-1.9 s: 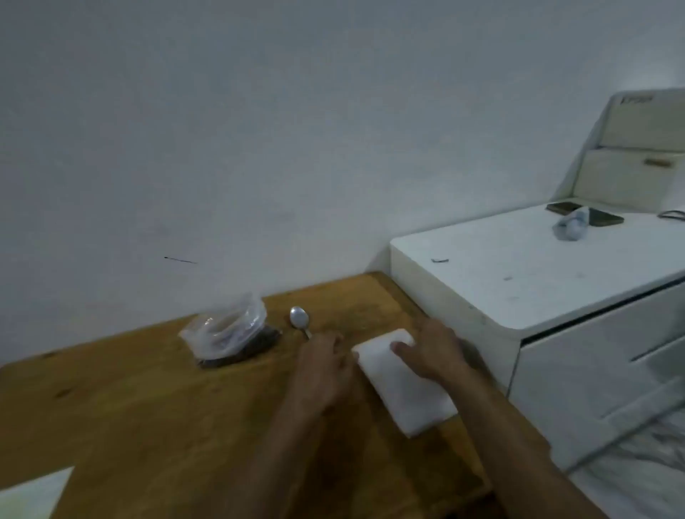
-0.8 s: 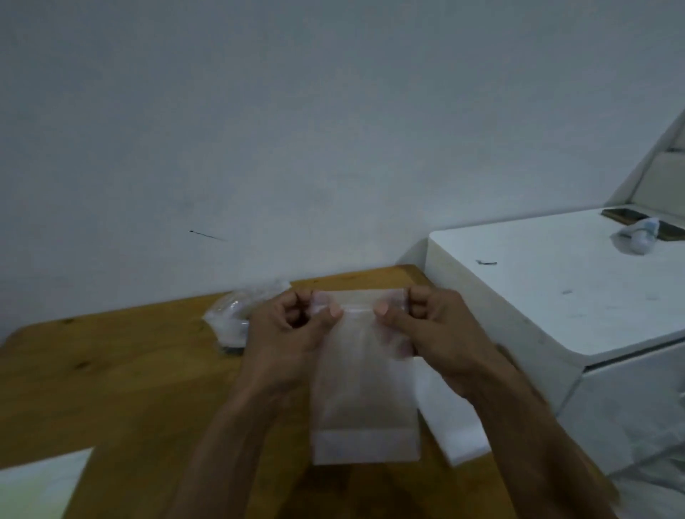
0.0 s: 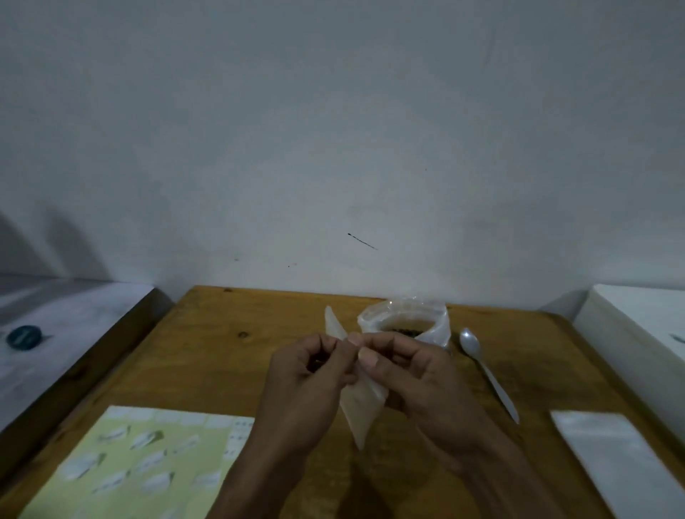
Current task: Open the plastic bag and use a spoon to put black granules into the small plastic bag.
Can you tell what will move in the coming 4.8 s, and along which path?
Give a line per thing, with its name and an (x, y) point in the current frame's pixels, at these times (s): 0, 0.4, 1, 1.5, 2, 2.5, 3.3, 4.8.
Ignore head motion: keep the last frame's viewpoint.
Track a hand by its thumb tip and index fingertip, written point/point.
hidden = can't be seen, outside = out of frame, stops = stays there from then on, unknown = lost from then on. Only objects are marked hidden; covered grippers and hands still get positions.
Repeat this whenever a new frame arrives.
small translucent zip bag: (359, 394) (411, 398) (389, 364) (388, 372) (380, 400) (384, 367) (357, 354) (371, 357)
metal spoon: (486, 370) (486, 370) (486, 370) (486, 370) (486, 370) (475, 350) (454, 310) (465, 355)
left hand: (360, 332)/(366, 365) (401, 354)/(403, 383) (381, 369)/(383, 401) (390, 379)/(370, 409) (406, 460)/(389, 358) (408, 403)/(376, 321) (392, 382)/(340, 308) (400, 388)/(358, 312)
right hand: (364, 357)/(347, 343) (410, 366)/(392, 359) (411, 355)/(412, 368) (398, 365)/(411, 354) (390, 387)/(380, 357) (455, 346)/(456, 349) (470, 311)/(464, 312) (484, 344)/(469, 355)

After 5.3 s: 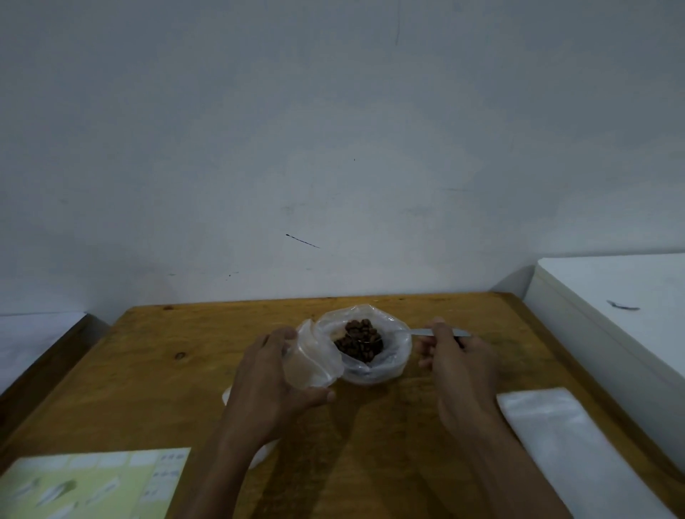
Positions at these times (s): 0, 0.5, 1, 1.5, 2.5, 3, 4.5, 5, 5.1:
small translucent zip bag: (307, 364) (307, 358) (311, 367) (326, 362) (312, 371) (315, 370) (304, 369) (301, 386) (302, 392)
metal spoon: (412, 332) (376, 319) (405, 357) (406, 336) (396, 358) (402, 350) hidden hidden hidden
left hand: (336, 394)/(298, 325) (338, 385)/(296, 321) (335, 392)/(300, 326) (353, 388)/(314, 326) (333, 396)/(302, 328) (343, 398)/(305, 327) (289, 352)/(269, 323) (272, 341)/(286, 334) (272, 338)/(286, 332)
right hand: (436, 319)/(421, 333) (402, 308)/(388, 315) (417, 343)/(405, 357) (439, 322)/(425, 336) (406, 342)/(396, 349) (434, 334)/(419, 345) (324, 322)/(319, 327) (303, 333)/(315, 310) (302, 339)/(312, 310)

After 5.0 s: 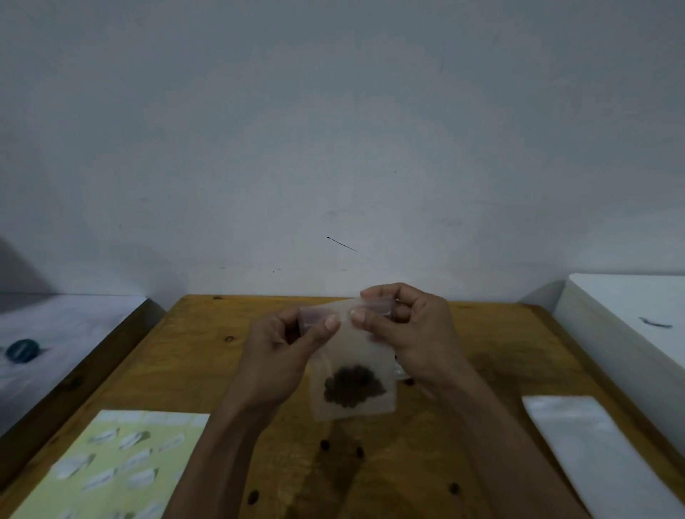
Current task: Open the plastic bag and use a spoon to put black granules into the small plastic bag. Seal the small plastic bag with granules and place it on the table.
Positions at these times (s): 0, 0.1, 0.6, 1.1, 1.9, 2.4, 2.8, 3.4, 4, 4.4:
small translucent zip bag: (351, 361) (351, 366) (346, 379) (271, 498) (289, 469) stops
small translucent zip bag: hidden hidden hidden hidden (618, 484) (620, 478) (619, 475) (595, 405) (311, 379) (334, 370)
left hand: (329, 321)/(338, 318) (328, 318)/(338, 316) (322, 327)/(329, 337) (261, 414)/(251, 426) (340, 371)/(325, 356) (563, 418)/(540, 417) (567, 431)/(534, 395) (505, 331)/(513, 349) (324, 300)/(322, 341) (334, 316)/(336, 347)
right hand: (354, 317)/(364, 299) (354, 321)/(362, 299) (359, 332)/(361, 315) (296, 422)/(304, 404) (383, 383)/(387, 363) (583, 412)/(613, 401) (580, 420)/(611, 404) (568, 334)/(567, 329) (326, 353)/(335, 343) (346, 331)/(334, 332)

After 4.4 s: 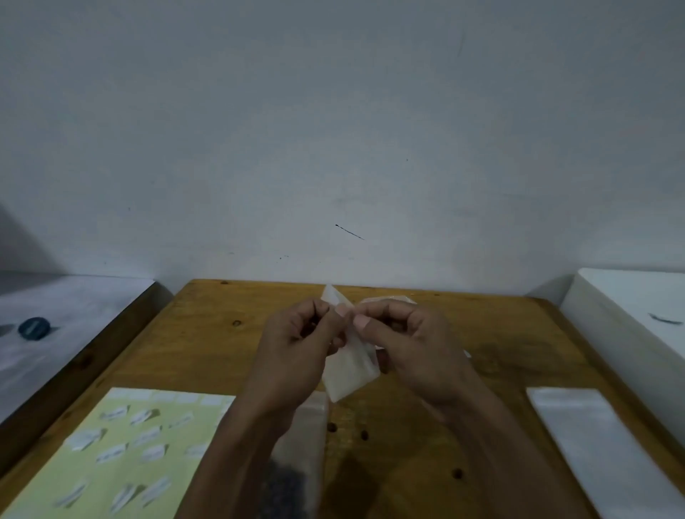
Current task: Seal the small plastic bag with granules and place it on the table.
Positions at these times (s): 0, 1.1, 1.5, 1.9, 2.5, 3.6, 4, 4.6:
small translucent zip bag: (349, 351) (344, 338) (339, 332) (336, 331) (375, 352) (359, 336) stops
metal spoon: (434, 344) (434, 344) (434, 344) (434, 344) (433, 333) (419, 296) (430, 335) (441, 325)
left hand: (345, 301)/(346, 332) (378, 388)/(338, 294) (370, 372)/(343, 294) (357, 367)/(323, 296) (396, 389)/(373, 310) (391, 345)/(353, 303) (390, 354)/(353, 305) (390, 355)/(352, 307)
right hand: (357, 316)/(345, 317) (367, 331)/(347, 300) (356, 321)/(353, 303) (443, 340)/(460, 346) (446, 334)/(440, 335) (450, 290)/(438, 292) (439, 339)/(433, 339) (473, 321)/(463, 327)

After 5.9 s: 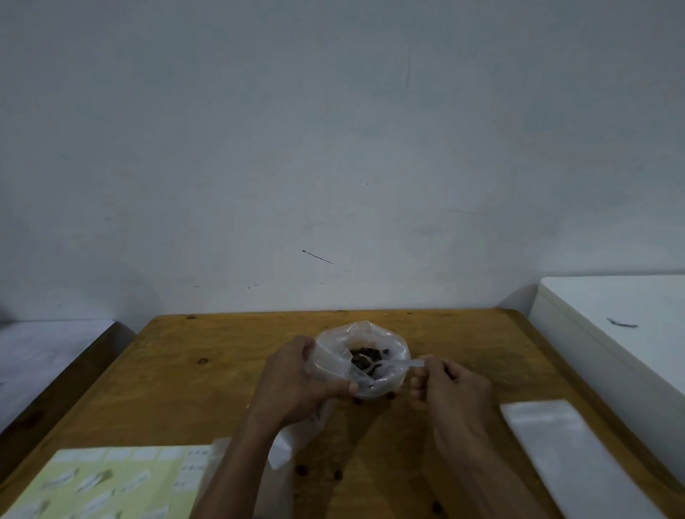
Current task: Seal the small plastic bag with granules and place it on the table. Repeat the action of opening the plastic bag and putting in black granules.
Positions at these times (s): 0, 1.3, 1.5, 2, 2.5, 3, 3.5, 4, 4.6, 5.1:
small translucent zip bag: (323, 377) (307, 370) (308, 370) (317, 383) (328, 400) (342, 502) stops
small translucent zip bag: hidden hidden hidden hidden hidden hidden (588, 486) (588, 486) (584, 477) (503, 437)
metal spoon: (407, 364) hidden hidden hidden hidden (394, 375) (394, 375) (394, 375) (394, 375) hidden
left hand: (359, 388)/(319, 338) (341, 356)/(295, 306) (310, 344)/(289, 321) (278, 343)/(287, 346) (309, 354)/(320, 356) (302, 414)/(306, 431) (321, 420)/(300, 391) (507, 413)/(492, 423) (542, 429)/(514, 392) (458, 346)/(463, 372)
right hand: (427, 359)/(417, 362) (334, 342)/(334, 336) (335, 319)/(339, 342) (331, 338)/(332, 336) (337, 357)/(341, 334) (356, 429)/(356, 405) (350, 428)/(358, 390) (541, 412)/(568, 393) (571, 418)/(595, 411) (500, 357)/(498, 352)

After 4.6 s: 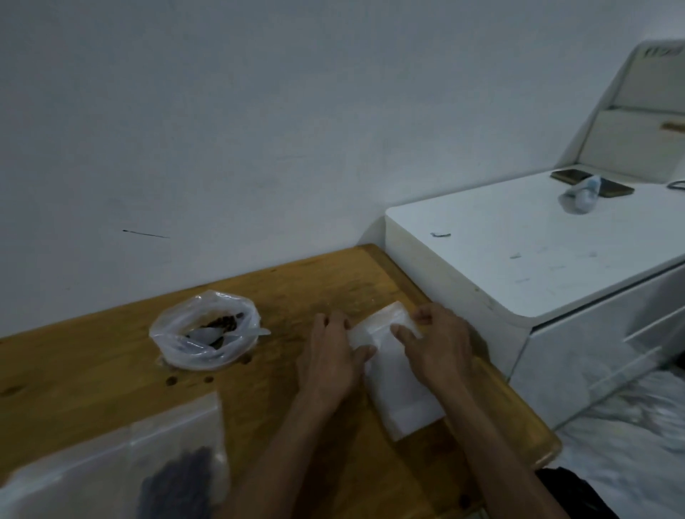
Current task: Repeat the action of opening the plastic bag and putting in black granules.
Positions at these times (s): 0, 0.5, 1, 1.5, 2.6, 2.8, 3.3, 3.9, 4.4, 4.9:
small translucent zip bag: (396, 370) (273, 369) outside (38, 388) (17, 383) (29, 401) (62, 373) (144, 374) (150, 368) (138, 368)
metal spoon: (230, 334) hidden hidden hidden hidden hidden hidden (215, 322) (210, 329) (193, 333)
left hand: (373, 342)/(352, 318) (257, 293)/(263, 316) (38, 308)/(77, 341) (71, 324)/(95, 352) (98, 401)/(59, 352) (126, 441)/(86, 300) (136, 401)/(107, 325) (183, 406)/(170, 329) (187, 394)/(164, 328) (187, 388)/(159, 334)
right hand: (393, 325)/(411, 314) (291, 293)/(296, 288) (48, 358)/(65, 343) (96, 333)/(101, 347) (127, 371)/(110, 329) (110, 389)/(85, 335) (129, 357)/(129, 318) (224, 313)/(227, 309) (228, 341)/(221, 334) (204, 336)/(201, 329)

